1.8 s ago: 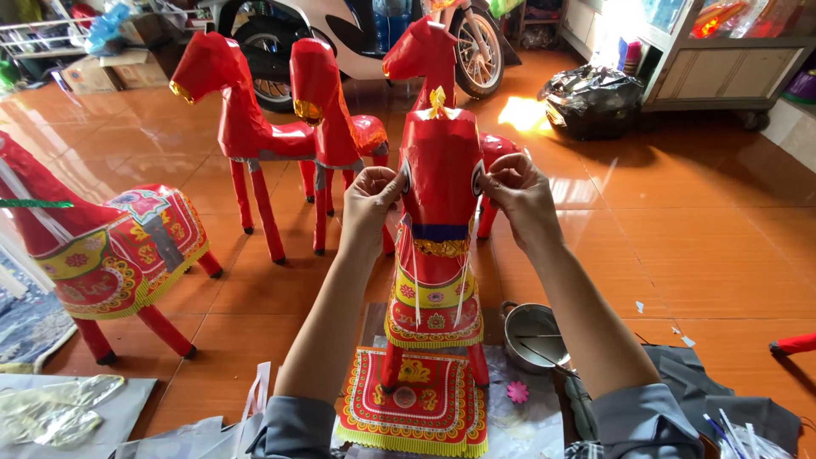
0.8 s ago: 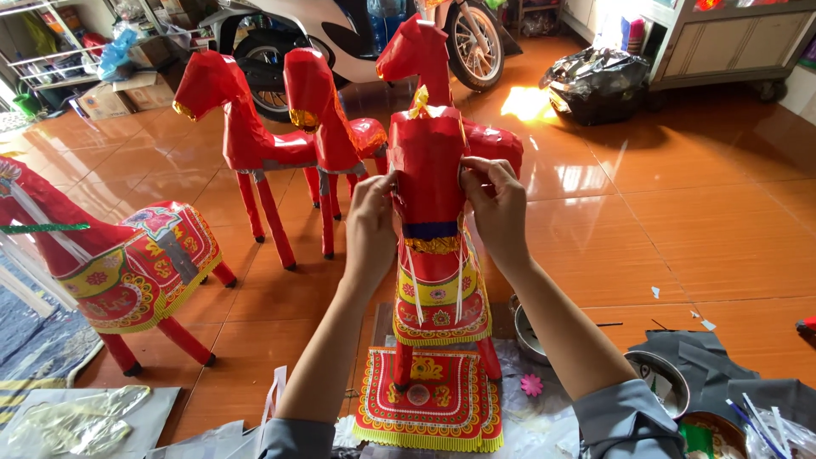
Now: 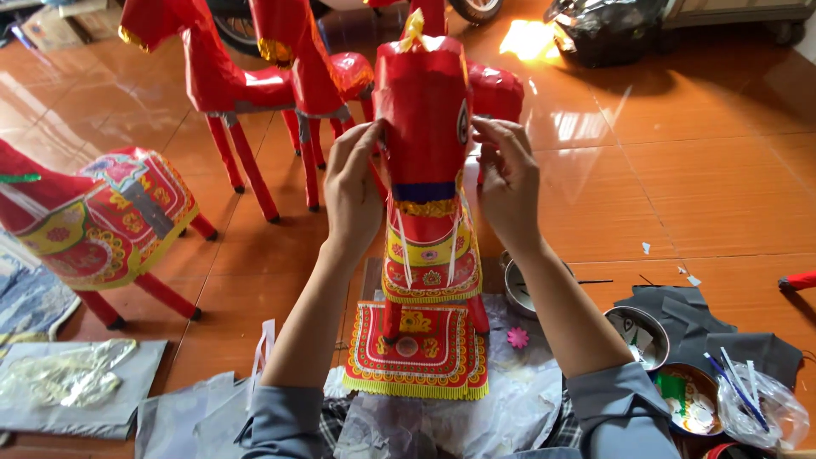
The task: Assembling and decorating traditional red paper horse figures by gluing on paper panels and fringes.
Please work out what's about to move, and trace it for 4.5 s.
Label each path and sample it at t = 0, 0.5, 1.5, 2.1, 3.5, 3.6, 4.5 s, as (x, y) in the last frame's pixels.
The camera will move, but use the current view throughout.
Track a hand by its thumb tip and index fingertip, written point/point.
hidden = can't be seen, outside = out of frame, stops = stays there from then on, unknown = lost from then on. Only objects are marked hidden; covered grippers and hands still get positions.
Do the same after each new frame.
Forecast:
jagged white paper cutout: hidden hidden hidden hidden (514, 364) (477, 362) (435, 352)
left hand: (360, 154)/(380, 122) (362, 148)/(378, 113) (420, 383)/(425, 374) (433, 382)/(438, 371) (485, 375)/(487, 368) (476, 364)/(469, 345) (432, 369)/(423, 345)
right hand: (485, 146)/(472, 117) (481, 147)/(463, 125) outside outside (516, 373)/(519, 364) (484, 369)/(485, 356) (431, 362)/(431, 360)

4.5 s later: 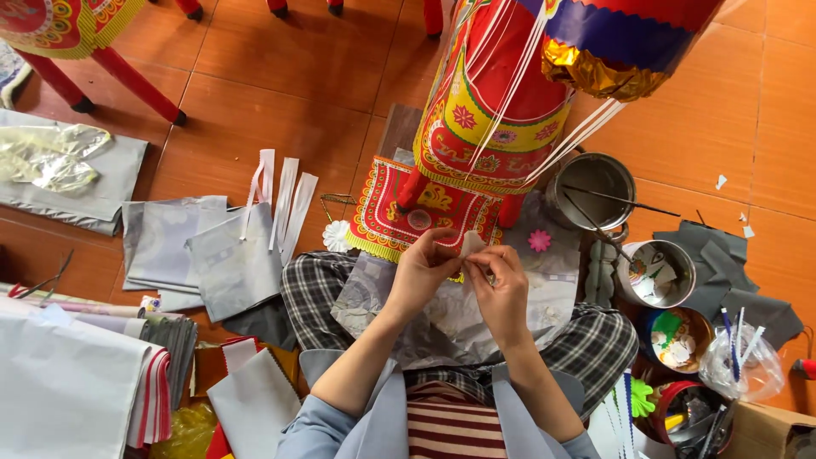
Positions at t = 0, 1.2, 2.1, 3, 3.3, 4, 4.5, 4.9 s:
jagged white paper cutout: (471, 249) (488, 263) (552, 172) outside outside outside outside outside
left hand: (460, 263)/(455, 233) (383, 182)/(374, 162) (540, 199)/(541, 167) outside outside (546, 8)/outside outside (589, 81)/outside
right hand: (465, 260)/(467, 259) (507, 269)/(513, 270) (595, 196)/(617, 193) outside outside (759, 33)/outside outside outside

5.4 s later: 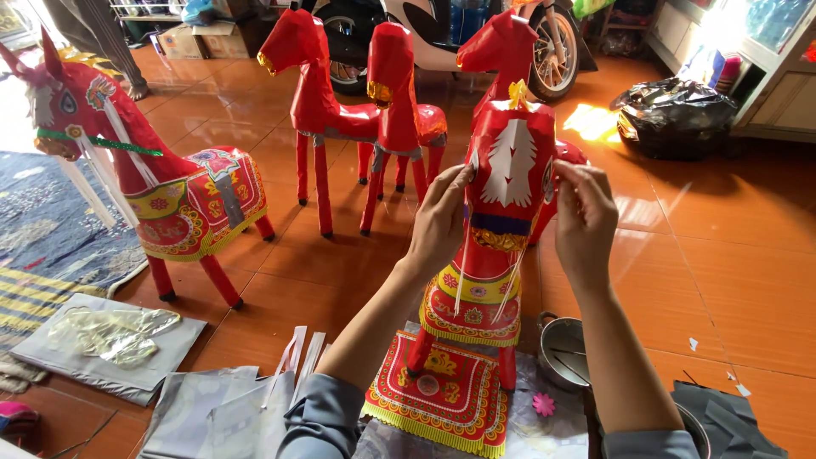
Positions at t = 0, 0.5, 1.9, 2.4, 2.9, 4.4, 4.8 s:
left hand: (460, 195)/(471, 167) (470, 194)/(476, 163) (458, 207)/(465, 185) (423, 275)/(427, 268) (466, 264)/(464, 271) (508, 222)/(506, 219) (507, 222)/(508, 216)
right hand: (569, 179)/(552, 161) (547, 197)/(540, 174) (563, 251)/(553, 234) (561, 367)/(558, 362) (538, 396)/(534, 402) (525, 426)/(520, 426) (517, 416)/(513, 415)

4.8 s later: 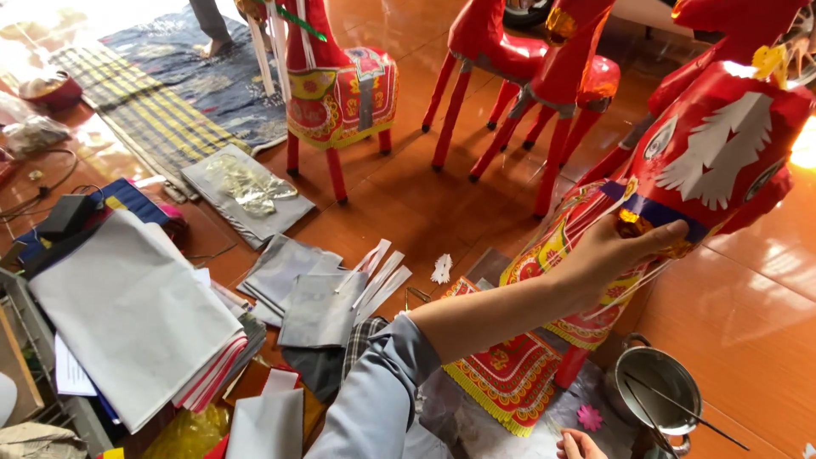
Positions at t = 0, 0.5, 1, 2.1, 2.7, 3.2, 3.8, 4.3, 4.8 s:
decorated red paper horse: (612, 242) (612, 242) (612, 242) (612, 242) (620, 253) (613, 273) (581, 310) (584, 306) (599, 297)
left hand: (680, 232)/(679, 226) (682, 241)/(670, 240) (621, 290)/(623, 261) (605, 274)/(614, 264) (648, 246)/(641, 267) (612, 310)/(614, 315) (580, 360)/(583, 363) (579, 356)/(586, 361) (595, 351)/(607, 356)
right hand: (559, 423)/(555, 420) outside outside outside unknown

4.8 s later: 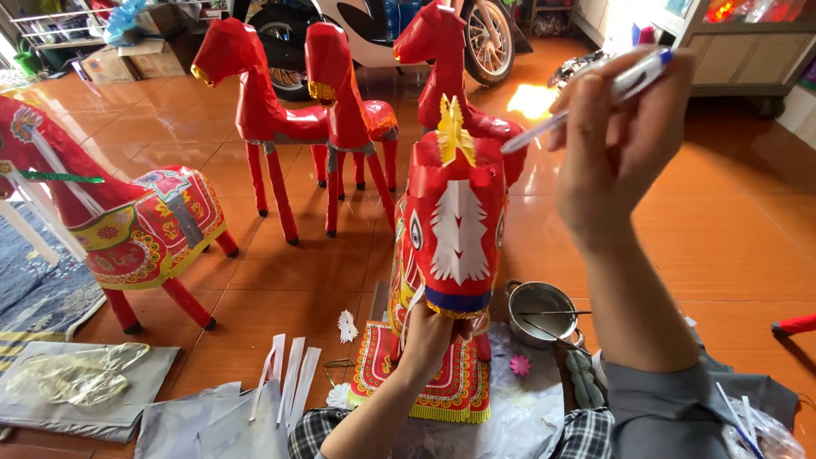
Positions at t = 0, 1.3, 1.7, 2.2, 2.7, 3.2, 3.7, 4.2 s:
decorated red paper horse: (449, 268) (447, 239) (441, 229) (441, 230) (434, 250) stops
white and blue pen: (589, 101) (612, 120) (503, 251) (484, 268) (464, 285) outside hidden hidden
left hand: (456, 305)/(463, 303) (450, 248)/(451, 259) (454, 217)/(457, 231) (450, 225)/(448, 231) (436, 265)/(454, 269) (379, 360)/(381, 363) (374, 370)/(372, 360) (286, 396)/(290, 403)
right hand: (564, 91)/(578, 84) (590, 100)/(583, 122) (487, 250)/(477, 230) (468, 251)/(448, 210) (467, 286)/(456, 243) outside (496, 372)/(495, 370) (467, 406)/(468, 406)

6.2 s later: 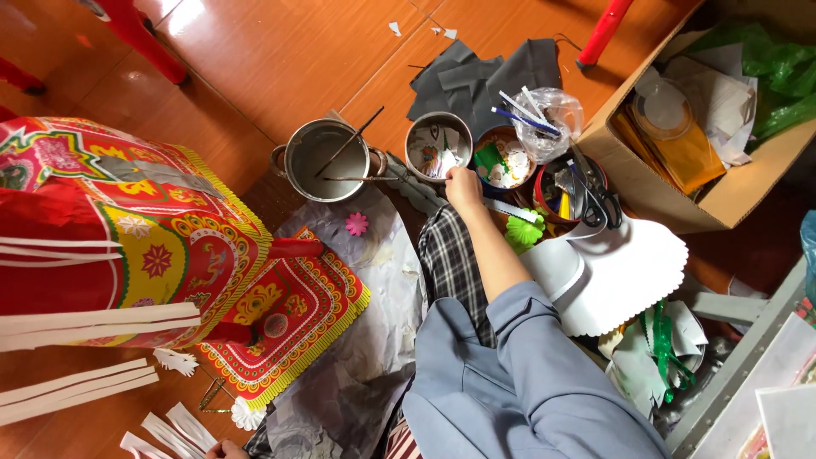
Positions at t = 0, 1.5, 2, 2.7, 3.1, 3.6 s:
decorated red paper horse: (121, 242) (121, 242) (121, 242) (121, 242) (136, 257) (33, 53)
white-backed scalloped paper panel: (615, 274) (615, 274) (608, 269) hidden hidden (589, 259)
right hand: (448, 179)/(446, 173) (659, 289)/(673, 283) (610, 277)/(641, 264) (316, 262)/(298, 233) (284, 275)/(273, 268) (259, 166)/(276, 155)

